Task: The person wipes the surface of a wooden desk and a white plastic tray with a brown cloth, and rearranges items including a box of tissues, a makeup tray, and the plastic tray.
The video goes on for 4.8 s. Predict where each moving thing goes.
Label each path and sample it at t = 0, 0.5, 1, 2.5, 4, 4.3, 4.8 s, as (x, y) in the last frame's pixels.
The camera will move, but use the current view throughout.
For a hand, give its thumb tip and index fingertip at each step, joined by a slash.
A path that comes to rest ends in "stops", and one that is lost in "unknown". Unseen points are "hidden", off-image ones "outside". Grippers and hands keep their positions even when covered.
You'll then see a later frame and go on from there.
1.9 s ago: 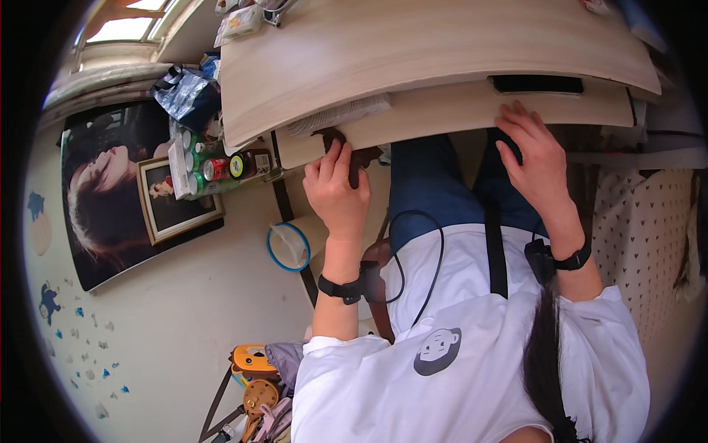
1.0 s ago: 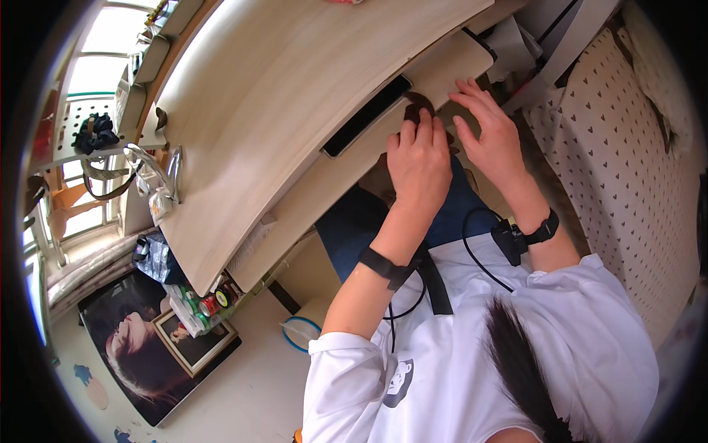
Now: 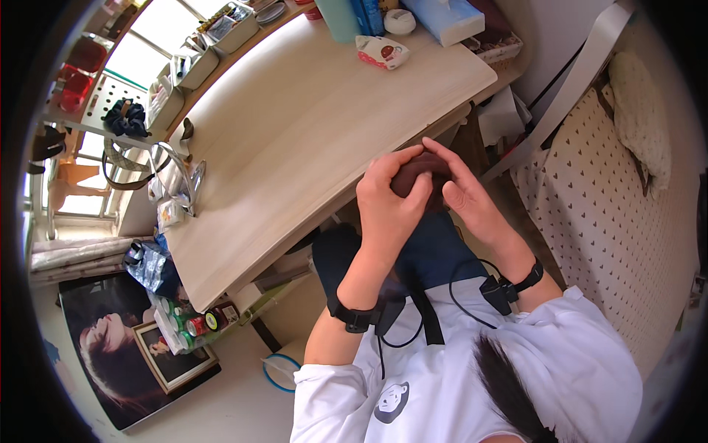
brown cloth: (420, 175) (344, 130) (345, 148) (394, 86) (402, 103) (353, 201) (300, 241)
left hand: (419, 176)/(411, 151) (325, 147)/(297, 128) (316, 148)/(292, 133) (325, 149)/(310, 140) (347, 173)/(336, 153) (360, 222)/(337, 195) (301, 243)/(277, 239)
right hand: (436, 185)/(431, 143) (334, 151)/(327, 117) (341, 159)/(329, 133) (387, 104)/(389, 71) (384, 107)/(397, 78) (353, 202)/(352, 184) (362, 209)/(345, 185)

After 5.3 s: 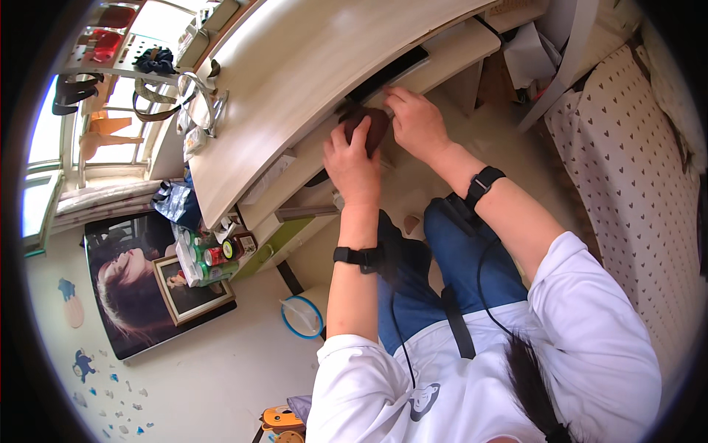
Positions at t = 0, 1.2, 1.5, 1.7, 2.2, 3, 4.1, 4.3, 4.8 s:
brown cloth: (365, 125) (448, 58) (411, 96) (344, 145) (252, 228) (349, 53) (279, 30) (291, 22) (270, 91)
wooden sliding keyboard tray: (371, 124) (381, 145) stops
left hand: (373, 151)/(366, 119) (462, 73)/(465, 58) (414, 122)/(415, 93) (351, 169)/(343, 144) (258, 235)/(243, 229) (363, 68)/(353, 45) (287, 35)/(278, 25) (304, 27)/(295, 17) (291, 98)/(276, 83)
right hand: (397, 111)/(386, 100) (473, 56)/(469, 42) (482, 58)/(474, 41) (481, 57)/(474, 40) (480, 57)/(475, 40) (343, 26)/(340, 20) (352, 31)/(340, 18) stops

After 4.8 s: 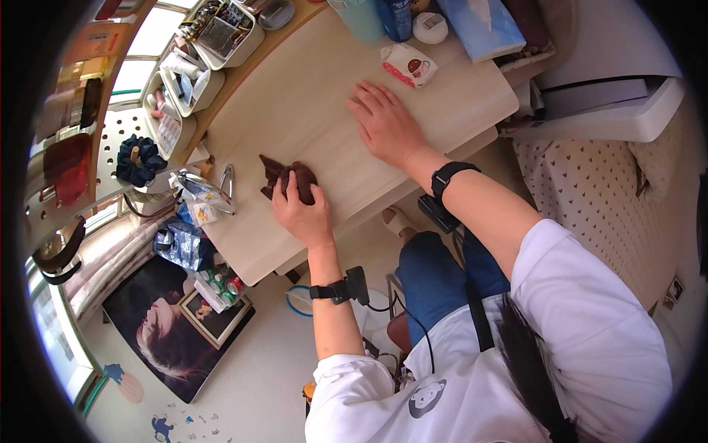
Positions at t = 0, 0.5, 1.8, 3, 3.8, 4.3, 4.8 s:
brown cloth: (291, 179) (316, 149) (448, 84) (258, 130) (307, 128) (284, 177) (285, 175)
small red and white tissue pack: (408, 64) (408, 64) (512, 79) (451, 84) stops
left hand: (313, 186)/(295, 171) (332, 156)/(314, 141) (471, 110)/(462, 80) (278, 127)/(256, 121) (328, 153)/(318, 123) (308, 197)/(288, 169) unknown
right hand: (363, 120)/(351, 101) (364, 117)/(355, 95) (512, 122)/(511, 91) (385, 107)/(379, 80) (390, 109)/(381, 78) (264, 39)/(267, 51) (266, 37)/(272, 41)

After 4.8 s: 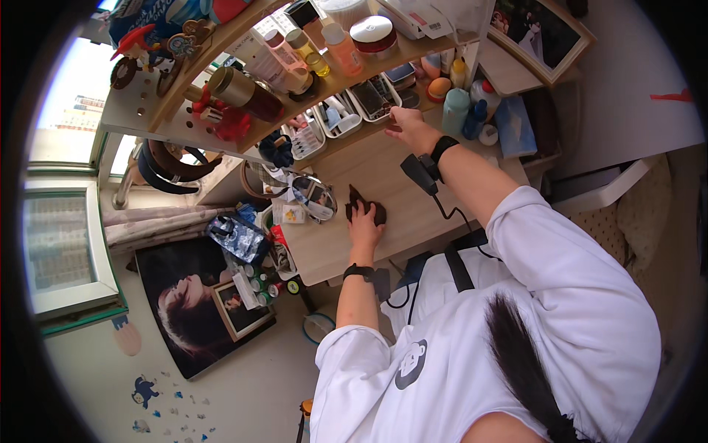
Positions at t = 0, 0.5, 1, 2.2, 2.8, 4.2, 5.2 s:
white tray of dark makeup items: (373, 96) (377, 100) (410, 140) (434, 160) stops
white tray of cosmetic tubes: (337, 113) (337, 113) (337, 113) (337, 113) (339, 120) (398, 198) (398, 198)
white tray of pink lipsticks and lashes: (305, 135) (305, 135) (305, 135) (305, 135) (305, 135) (305, 135) (351, 166)
right hand: (387, 109)/(388, 113) (395, 116)/(395, 117) (440, 163)/(442, 169) (403, 168)/(402, 173) (358, 125)/(357, 129) (357, 150)/(357, 149) (388, 181)/(376, 178)

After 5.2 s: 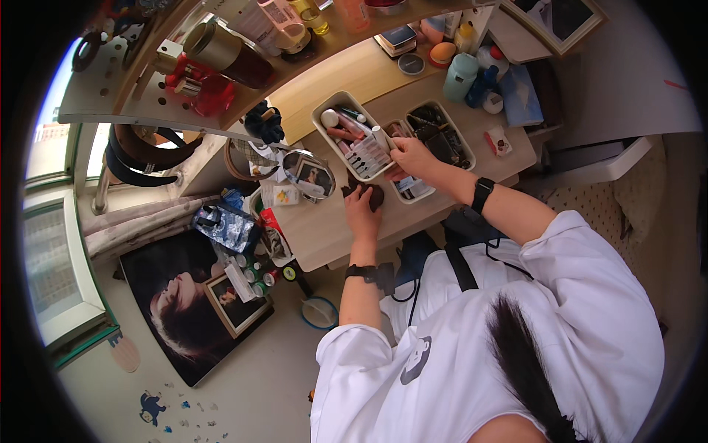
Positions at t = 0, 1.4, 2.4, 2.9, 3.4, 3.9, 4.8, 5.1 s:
brown cloth: (363, 193) (325, 101) (307, 104) (300, 106) (284, 125) (357, 75) (324, 92) (360, 72)
white tray of pink lipsticks and lashes: (354, 136) (386, 149) stops
left hand: (375, 210)/(369, 188) (336, 108)/(315, 91) (363, 66)/(352, 61) (314, 112)/(301, 101) (315, 95)/(304, 87) (370, 78)/(367, 60) (366, 68)/(360, 52) (371, 81)/(371, 63)
right hand: (392, 152)/(378, 149) (387, 127)/(384, 114) (401, 122)/(381, 88) (396, 112)/(379, 88) (402, 135)/(380, 84) (403, 133)/(381, 86) (399, 130)/(379, 88) (401, 127)/(379, 86)

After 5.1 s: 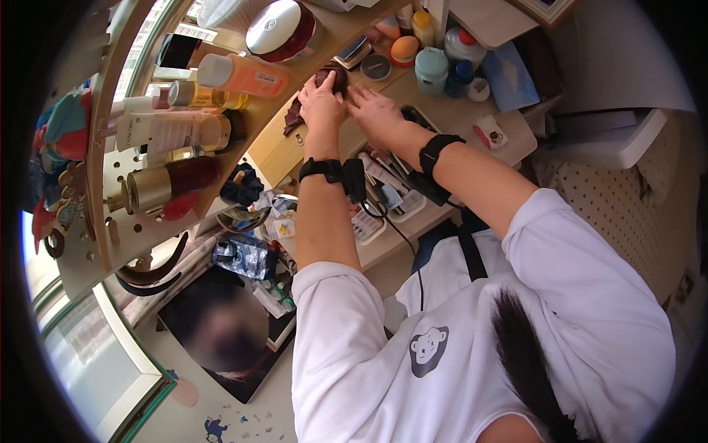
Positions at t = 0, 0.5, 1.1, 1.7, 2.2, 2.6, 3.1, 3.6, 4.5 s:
brown cloth: (323, 86) (343, 97) (290, 139) (263, 157) (298, 117) (269, 141) (289, 126) (317, 94) (323, 96)
left hand: (338, 93)/(333, 72) (374, 106)/(369, 86) (306, 142)/(295, 128) (278, 119)/(270, 117) (321, 87)/(311, 72) (284, 139)/(269, 132) (303, 125)/(291, 113) (334, 78)/(324, 62) (337, 105)/(329, 84)
right hand: (381, 137)/(347, 98) (375, 104)/(366, 88) (380, 121)/(369, 97) (389, 126)/(367, 99) (388, 123)/(368, 100) (389, 123)/(370, 101) (389, 123)/(368, 98) (390, 132)/(371, 104) (389, 150)/(372, 113)

